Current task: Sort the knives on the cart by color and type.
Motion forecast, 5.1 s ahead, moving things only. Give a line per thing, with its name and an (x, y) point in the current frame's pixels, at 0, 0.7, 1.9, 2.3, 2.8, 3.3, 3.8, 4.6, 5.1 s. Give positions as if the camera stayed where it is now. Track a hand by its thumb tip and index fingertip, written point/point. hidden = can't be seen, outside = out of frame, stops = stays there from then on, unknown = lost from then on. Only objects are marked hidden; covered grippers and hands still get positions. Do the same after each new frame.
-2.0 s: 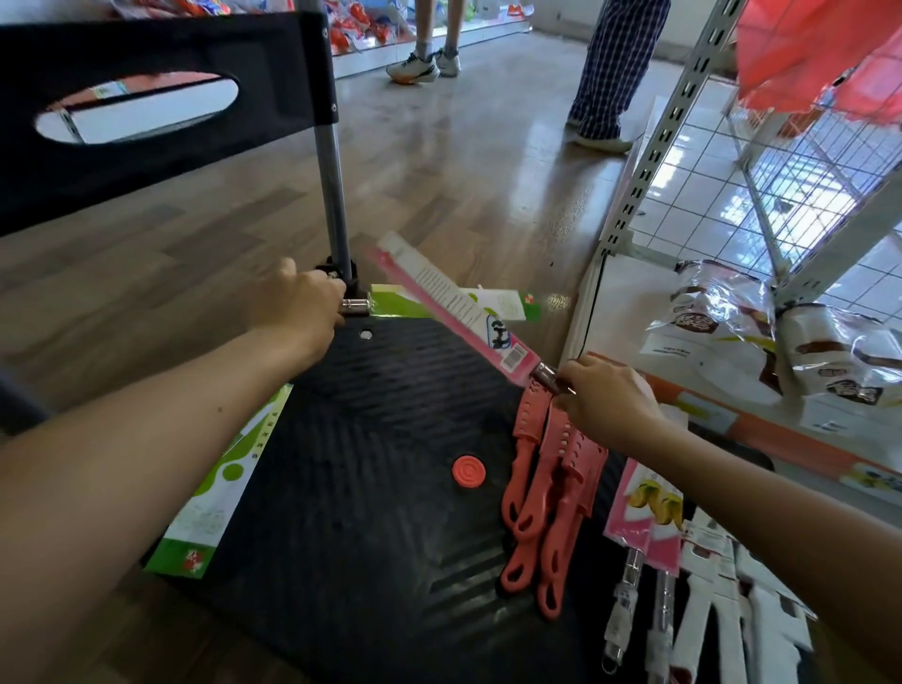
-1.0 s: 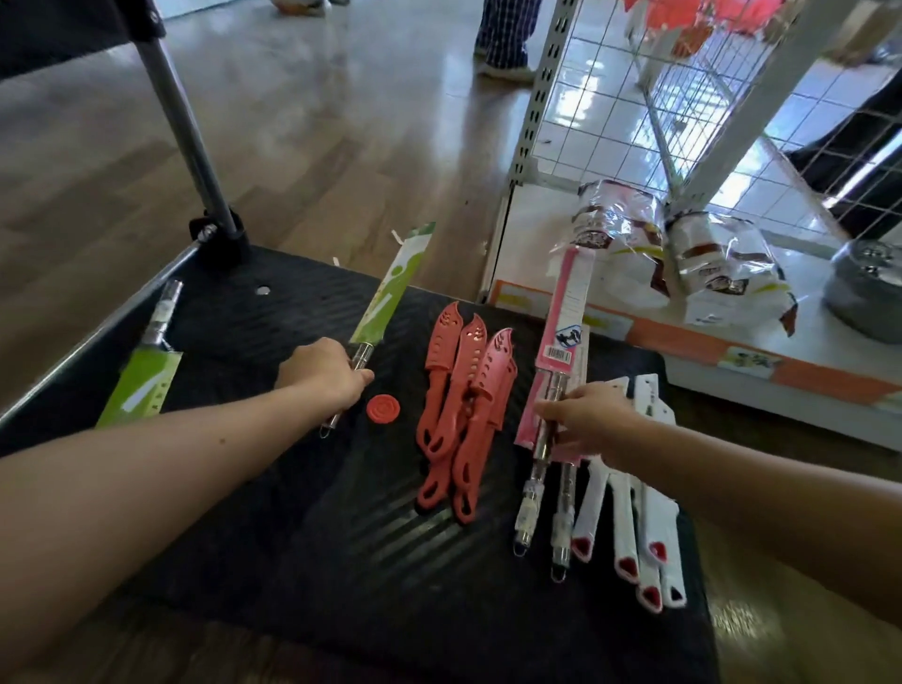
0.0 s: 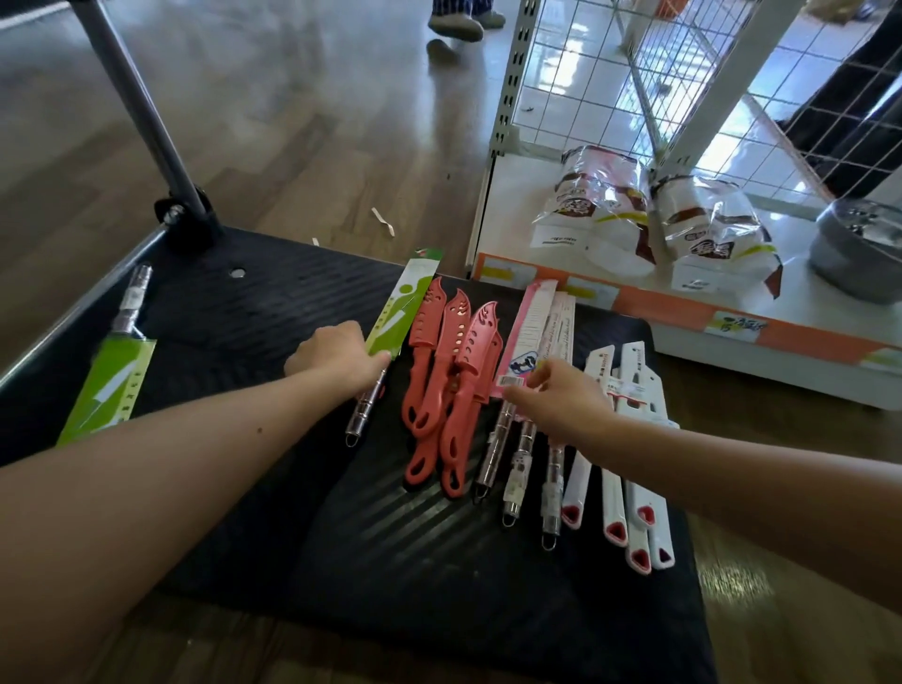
green packaged knife: (390, 336) (386, 323) (386, 323) (386, 323) (386, 323) (386, 323) (394, 336) (342, 337) (347, 341)
green packaged knife: (107, 388) (107, 388) (243, 282) (374, 308) (363, 336) (359, 339) (365, 337) (318, 351) (322, 351)
left hand: (388, 349)/(359, 346) (161, 305)/(126, 294) (298, 289)/(321, 269) (334, 359)/(354, 371) (290, 381)/(348, 382) (320, 357)/(389, 347) (405, 354)/(411, 316) (361, 358)/(368, 314) (477, 424)/(487, 352)
right hand: (498, 382)/(521, 385) (309, 338)/(308, 306) (433, 307)/(423, 296) (505, 316)/(502, 312) (522, 340)/(512, 333) (505, 345)/(499, 342) (506, 352)/(502, 351) (470, 352)/(473, 356) (475, 389)/(483, 367)

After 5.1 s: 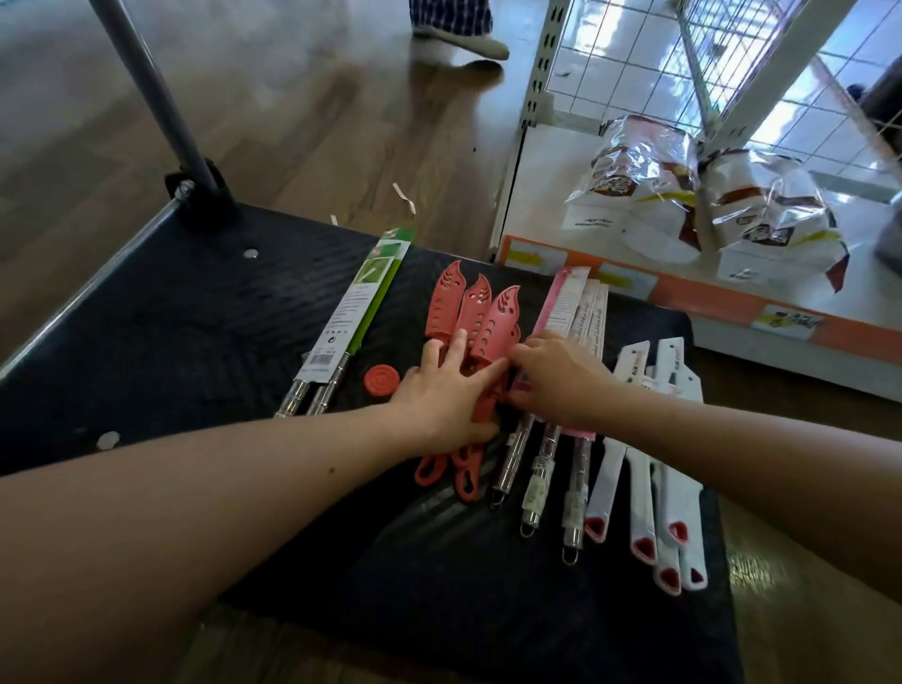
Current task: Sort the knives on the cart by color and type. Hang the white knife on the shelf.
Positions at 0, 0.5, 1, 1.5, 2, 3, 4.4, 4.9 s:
pink packaged knife: (537, 378) (537, 378) (538, 371) (504, 362) (477, 351) (468, 362) stops
pink packaged knife: (560, 402) (560, 402) (560, 402) (524, 396) (504, 393) (509, 382) stops
pink packaged knife: (586, 416) (586, 416) (586, 416) (551, 403) (537, 405) (535, 391) stops
bunch of red knives: (467, 360) (420, 349) (387, 340) stops
white sheathed knife: (617, 437) (617, 437) (617, 437) (617, 437) (617, 437) (596, 421) outside hidden
white sheathed knife: (674, 437) (674, 437) (674, 437) (674, 437) (674, 437) (666, 430) outside hidden
left hand: (497, 423)/(510, 346) (442, 409)/(455, 332) (552, 429)/(554, 353) (509, 422)/(525, 351) (554, 390)/(553, 357) (609, 445)/(580, 422) outside unknown
right hand: (496, 386)/(505, 361) (460, 385)/(450, 334) (596, 391)/(581, 342) (564, 382)/(550, 358) (583, 383)/(580, 341) (635, 435)/(657, 446) outside unknown

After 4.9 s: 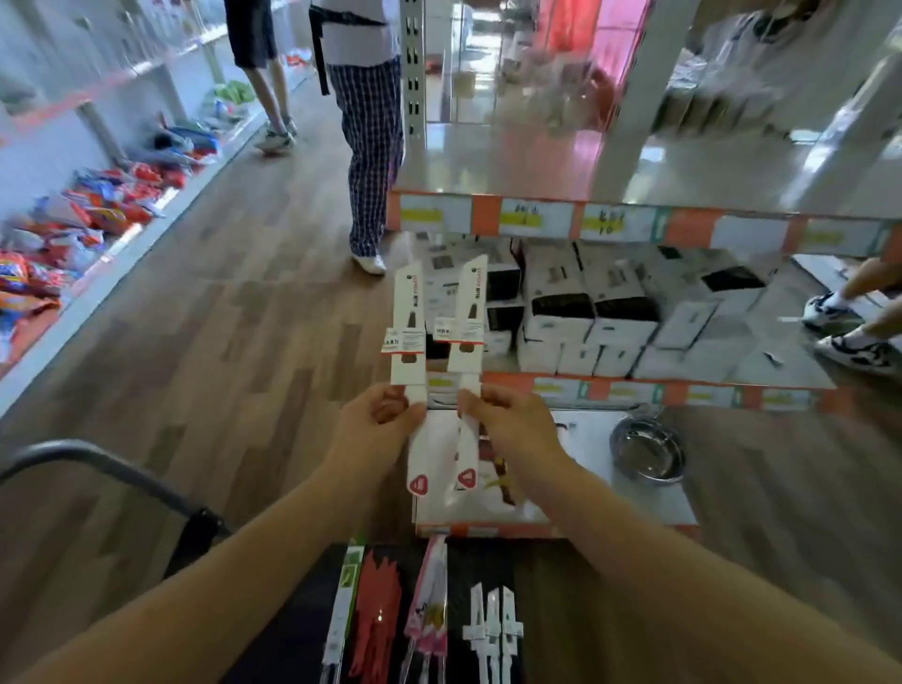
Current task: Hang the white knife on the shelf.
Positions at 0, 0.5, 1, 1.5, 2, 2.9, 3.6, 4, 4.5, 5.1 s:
white sheathed knife: (410, 369) (475, 148) (442, 128) (446, 143) (443, 146) (438, 144) (442, 147) (443, 141) (442, 147) (443, 139)
white sheathed knife: (468, 367) (563, 138) (496, 116) (477, 138) (470, 139) (469, 141) (469, 143) (469, 149) (469, 149) (470, 137)
left hand: (422, 402)/(424, 395) (477, 196)/(480, 195) (448, 150)/(440, 162) (455, 158)/(444, 168) (455, 163)/(438, 172) (454, 169)/(441, 180) (453, 165)/(441, 173) (456, 177)/(443, 173) (455, 175)/(443, 169) (458, 168)/(453, 175)
right hand: (454, 390)/(451, 396) (538, 166)/(537, 182) (483, 129)/(484, 142) (459, 152)/(466, 165) (447, 161)/(469, 181) (460, 176)/(477, 180) (458, 174)/(473, 178) (460, 173)/(473, 184) (459, 174)/(472, 177) (467, 172)/(461, 182)

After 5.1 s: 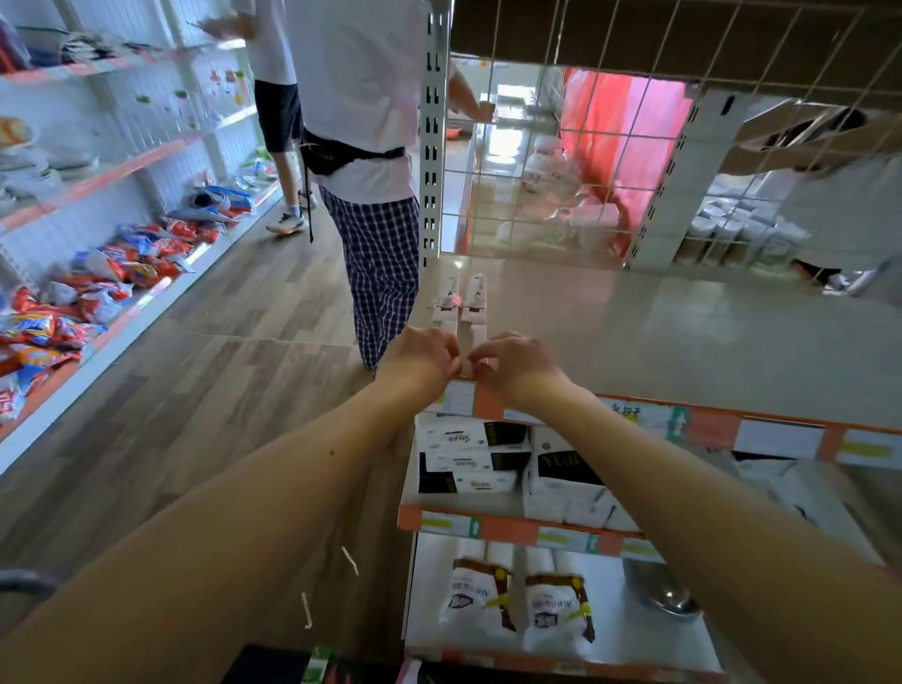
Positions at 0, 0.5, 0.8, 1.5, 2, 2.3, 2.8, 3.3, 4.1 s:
left hand: (462, 350)/(457, 349) (462, 355)/(453, 348) (455, 363)/(442, 324) (433, 637)/(426, 599) outside outside outside outside outside
right hand: (471, 355)/(466, 354) (467, 360)/(461, 367) (480, 375)/(481, 341) (483, 655)/(487, 609) outside outside outside outside outside

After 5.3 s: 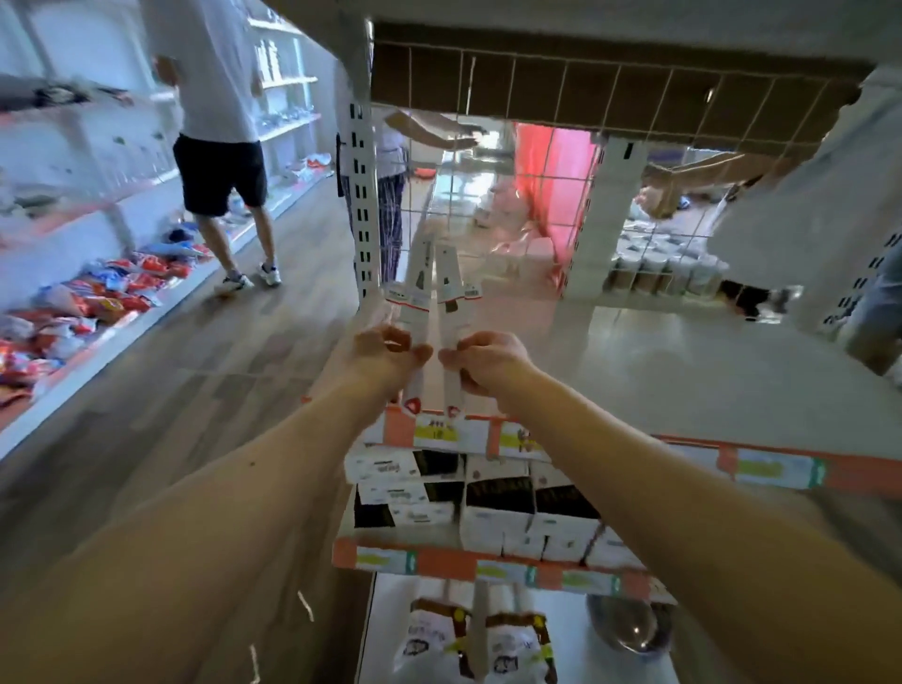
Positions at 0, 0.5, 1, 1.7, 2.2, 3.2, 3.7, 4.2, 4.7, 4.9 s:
white sheathed knife: (417, 324) (418, 345) (424, 358) (424, 357) (425, 356) stops
white sheathed knife: (451, 331) (462, 344) (469, 354) (449, 360) stops
left hand: (430, 346)/(416, 347) (428, 358)/(429, 370) (431, 354)/(423, 351) (426, 370)/(423, 348) (420, 377)/(418, 373) (413, 373)/(415, 350) (430, 381)/(443, 365) (430, 389)/(439, 367) (375, 415)/(372, 376) (308, 497)/(316, 455)
right hand: (433, 356)/(449, 353) (449, 361)/(454, 362) (457, 365)/(467, 369) (426, 360)/(444, 369) (440, 358)/(443, 365) (441, 370)/(451, 377) (439, 370)/(451, 376) (436, 371)/(446, 378) (448, 392)/(459, 381) (424, 495)/(443, 480)

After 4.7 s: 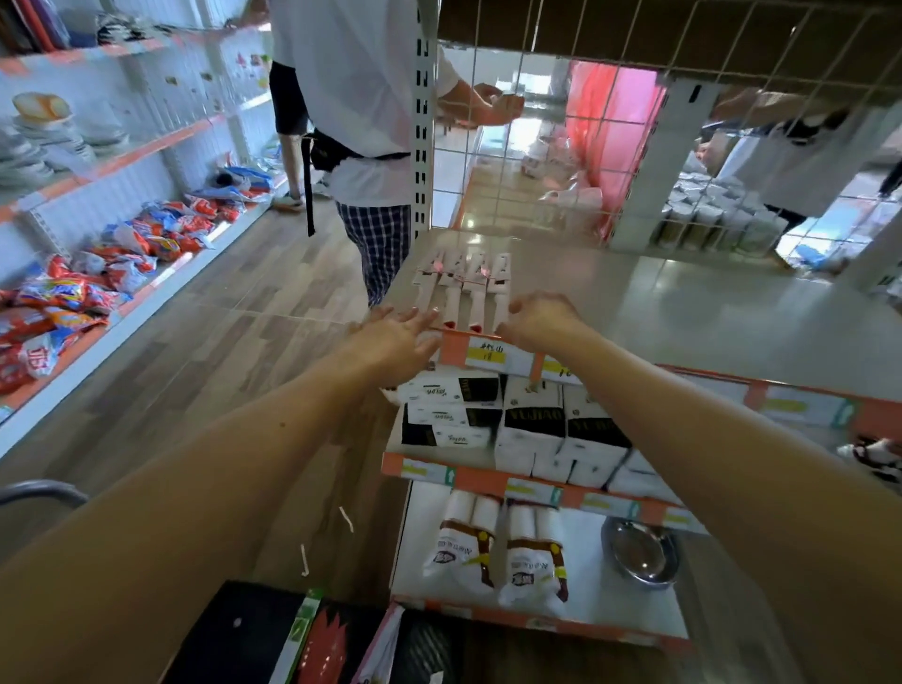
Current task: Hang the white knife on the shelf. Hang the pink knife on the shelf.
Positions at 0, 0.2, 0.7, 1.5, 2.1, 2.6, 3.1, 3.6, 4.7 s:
pink packaged knife: hidden outside outside outside outside (395, 675) (387, 585) (443, 525) (462, 287)
white sheathed knife: hidden outside outside outside outside outside (468, 605) (552, 566) (542, 328)
left hand: (435, 334)/(432, 303) (380, 396)/(382, 367) (336, 591)/(344, 562) outside outside outside (397, 661)/(388, 665) (465, 650)/(456, 651) (474, 368)/(459, 371)
right hand: (501, 318)/(510, 311) (478, 400)/(493, 393) (412, 610)/(430, 601) outside outside outside (448, 670)/(453, 656) (538, 662)/(531, 657) (526, 369)/(530, 382)

